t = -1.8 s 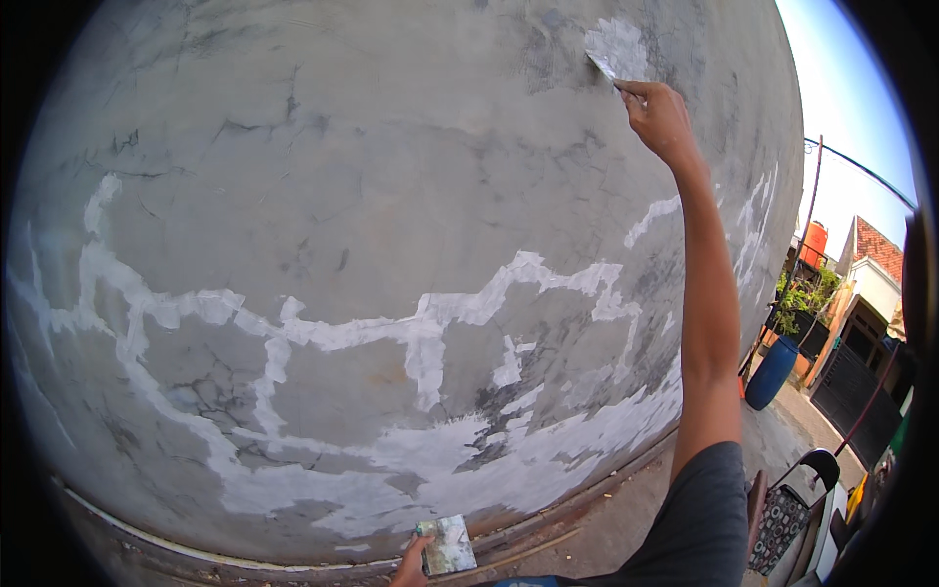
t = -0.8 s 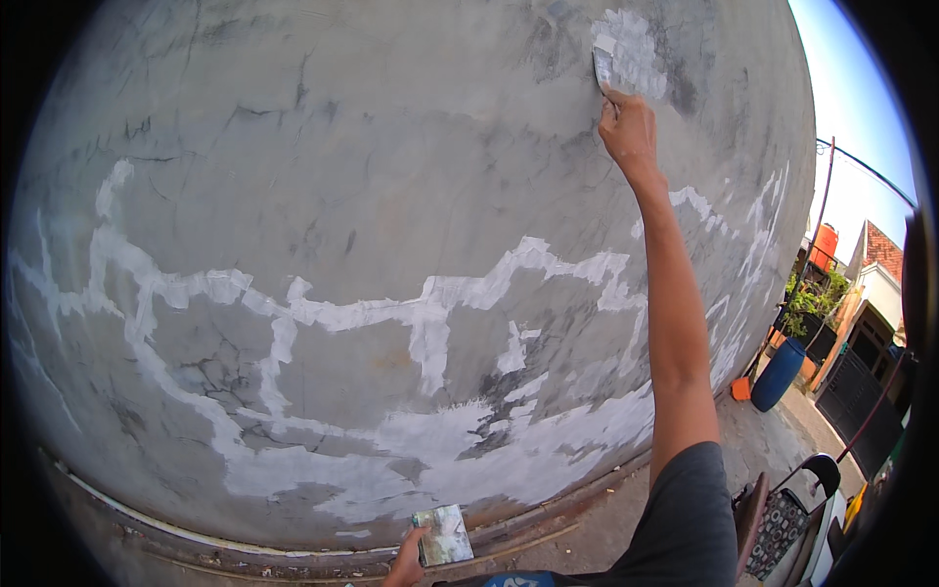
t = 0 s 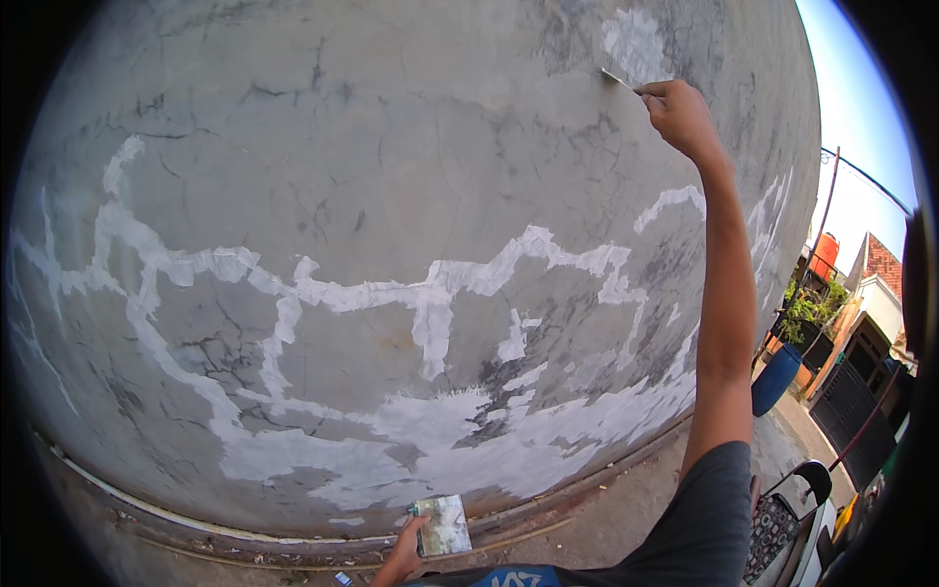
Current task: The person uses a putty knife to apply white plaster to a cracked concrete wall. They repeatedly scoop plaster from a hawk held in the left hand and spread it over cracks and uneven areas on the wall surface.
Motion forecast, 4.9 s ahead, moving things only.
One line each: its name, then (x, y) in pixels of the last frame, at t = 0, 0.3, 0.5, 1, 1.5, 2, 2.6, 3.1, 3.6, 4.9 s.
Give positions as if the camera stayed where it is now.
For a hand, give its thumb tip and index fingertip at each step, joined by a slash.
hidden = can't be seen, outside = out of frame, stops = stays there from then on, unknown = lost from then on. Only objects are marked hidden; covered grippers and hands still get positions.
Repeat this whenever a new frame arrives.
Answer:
putty knife with wooden handle: (628, 87) (631, 52) (628, 78) (626, 85) (617, 98) (624, 79) (631, 78) (643, 82) (628, 88) (653, 73)
right hand: (653, 98)/(639, 85) (649, 66)/(637, 57) (652, 90)/(638, 78) (637, 105)/(630, 91) (632, 116)/(623, 102) (646, 94)/(635, 83) (637, 96)/(634, 83) (654, 96)/(647, 88) (629, 109)/(627, 96) (665, 88)/(657, 80)

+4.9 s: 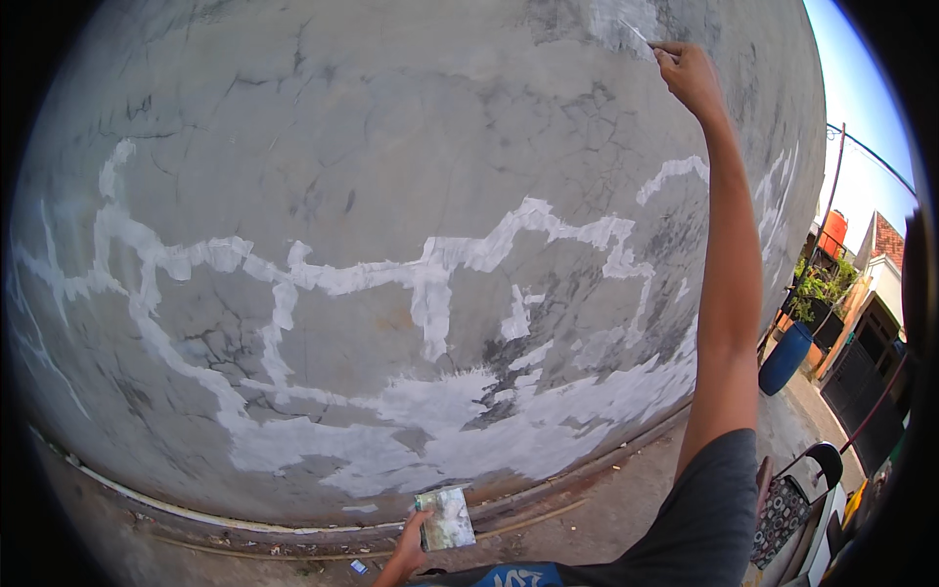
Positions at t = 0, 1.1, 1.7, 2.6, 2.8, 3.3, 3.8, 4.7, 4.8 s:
putty knife with wooden handle: (646, 41) (633, 40) (594, 77) (608, 75) (615, 57) (602, 58) (635, 40) (515, 477) (528, 483)
flat square plaster hawk: (445, 519) (447, 514) (446, 520) (450, 520) (450, 520) (451, 521) (444, 517) (453, 492) (474, 500)
left hand: (429, 512)/(433, 505) (430, 508)/(436, 501) (430, 516)/(435, 509) (435, 514)/(441, 506) (435, 513)/(440, 505) (435, 514)/(441, 508) (427, 510)/(432, 503) (433, 495)/(440, 478) (457, 497)/(462, 478)
right hand: (659, 55)/(651, 48) (645, 49)/(643, 44) (602, 100)/(596, 87) (625, 90)/(619, 81) (624, 77)/(620, 66) (609, 75)/(604, 62) (652, 53)/(644, 44) (531, 486)/(519, 471) (543, 491)/(532, 478)

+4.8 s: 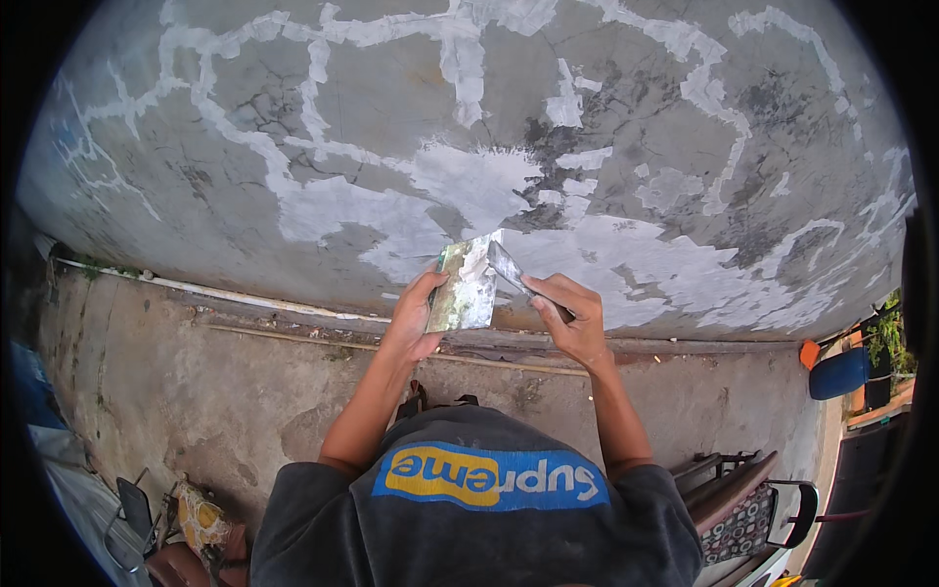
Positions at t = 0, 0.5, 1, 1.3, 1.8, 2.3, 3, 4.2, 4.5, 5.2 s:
putty knife with wooden handle: (519, 282) (575, 344) (583, 342) (618, 316) (600, 349) (630, 329) (614, 346) (619, 358) (623, 347) (614, 343)
flat square plaster hawk: (464, 283) (496, 307) (515, 305) (530, 314) (542, 320) (549, 325) (542, 327) (542, 350) (541, 354) (533, 357)
left hand: (444, 271)/(462, 256) (474, 300)/(488, 280) (497, 298)/(507, 292) (509, 307)/(519, 303) (525, 314)/(536, 312) (533, 317)/(543, 314) (524, 320)/(534, 305) (526, 332)/(522, 302) (528, 333)/(518, 305) (520, 337)/(503, 312)
right hand: (533, 300)/(524, 275) (596, 355)/(587, 338) (600, 353)/(598, 329) (619, 341)/(620, 317) (610, 355)/(616, 351) (631, 344)/(642, 334) (625, 359)/(629, 351) (631, 370)/(625, 351) (638, 359)/(639, 341) (626, 354)/(625, 349)

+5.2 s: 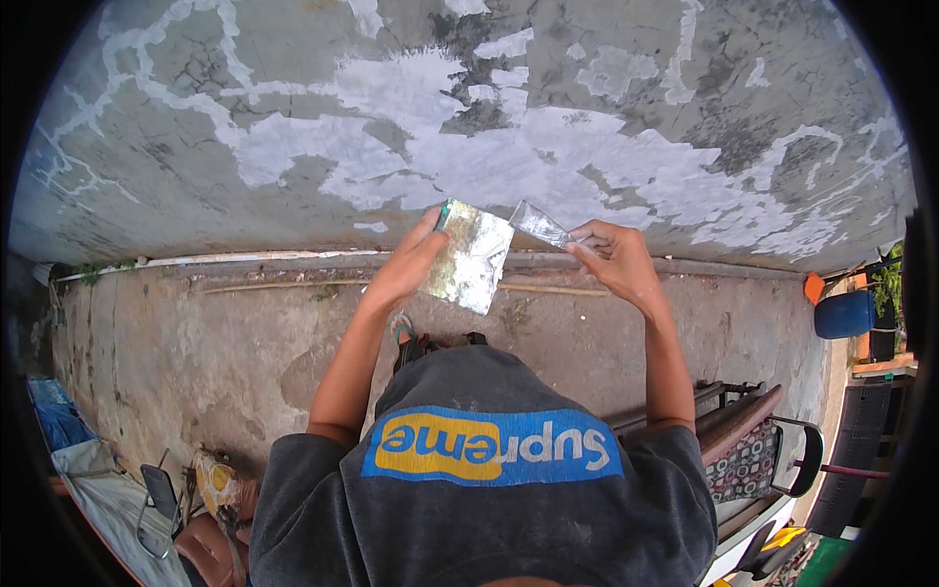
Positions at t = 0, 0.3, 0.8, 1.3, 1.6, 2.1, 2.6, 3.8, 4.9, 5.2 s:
putty knife with wooden handle: (556, 235) (547, 248) (534, 260) (535, 267) (546, 253) (536, 253) (523, 262) (514, 238) (342, 213) (351, 217)
flat square plaster hawk: (468, 257) (466, 254) (464, 252) (463, 250) (466, 254) (471, 261) (472, 258) (351, 240) (255, 231) (256, 252)
right hand: (571, 247)/(572, 242) (561, 260)/(564, 261) (548, 273)/(552, 265) (552, 273)/(556, 267) (560, 264)/(565, 265) (556, 261)/(553, 246) (542, 274)/(538, 258) (525, 251)/(514, 233) (347, 219)/(345, 208) (356, 224)/(351, 212)

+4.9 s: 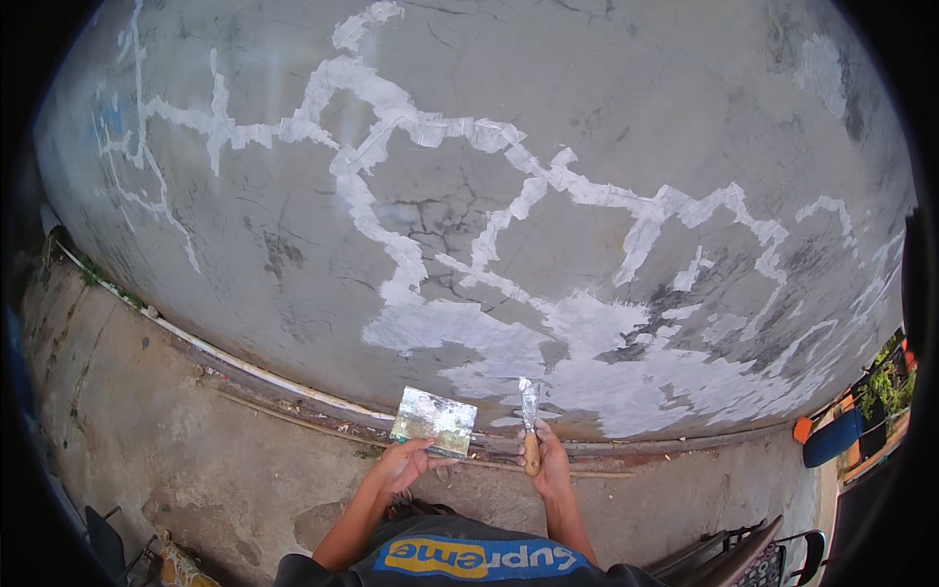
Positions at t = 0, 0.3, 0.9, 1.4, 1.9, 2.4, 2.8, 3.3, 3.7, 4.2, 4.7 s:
putty knife with wooden handle: (530, 424) (535, 429) (587, 289) (500, 70) (503, 49) (502, 29) (515, 66) (514, 70) (504, 36) (541, 52) (523, 35)
flat square plaster hawk: (434, 423) (428, 443) (382, 409) (288, 347) (314, 341) (314, 348) (309, 357) (309, 358) (316, 360) stops
left hand: (432, 439)/(449, 430) (431, 459)/(444, 451) (381, 430)/(395, 418) (283, 366)/(296, 358) (306, 359)/(319, 355) (308, 364)/(320, 365) (302, 372)/(317, 372) (300, 376)/(314, 374) (308, 374)/(321, 375) (313, 370)/(326, 372) (310, 366)/(321, 370)
right hand: (541, 432)/(529, 418) (545, 436)/(532, 422) (586, 311)/(581, 286) (494, 107)/(505, 73) (503, 98)/(501, 55) (519, 77)/(500, 36) (531, 109)/(515, 64) (525, 120)/(514, 76) (530, 76)/(511, 41) (568, 98)/(534, 57) (565, 77)/(524, 40)

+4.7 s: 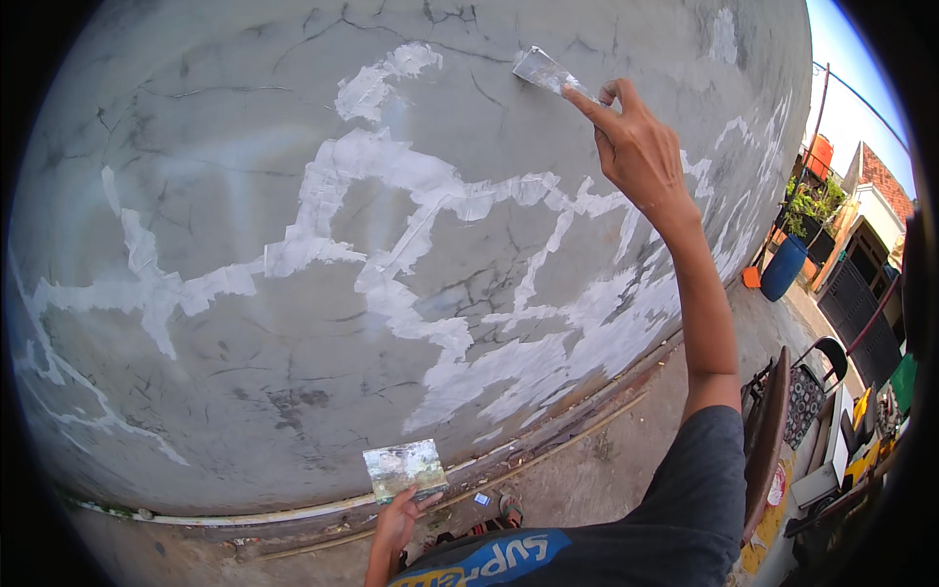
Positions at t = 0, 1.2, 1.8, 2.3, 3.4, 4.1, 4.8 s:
putty knife with wooden handle: (562, 84) (582, 115) (602, 104) (606, 88) (590, 83) (507, 99) (546, 111)
flat square plaster hawk: (405, 471) (415, 466) (411, 466) (420, 467) stops
left hand: (408, 488)/(419, 484) (420, 486)/(429, 476) (415, 482)/(427, 476) (424, 482)/(435, 473) stops
right hand: (610, 124)/(573, 91) (610, 152)/(589, 115) (631, 139)/(608, 106) (638, 124)/(614, 94) (622, 127)/(600, 92) (515, 153)/(506, 108) (577, 146)/(553, 114)

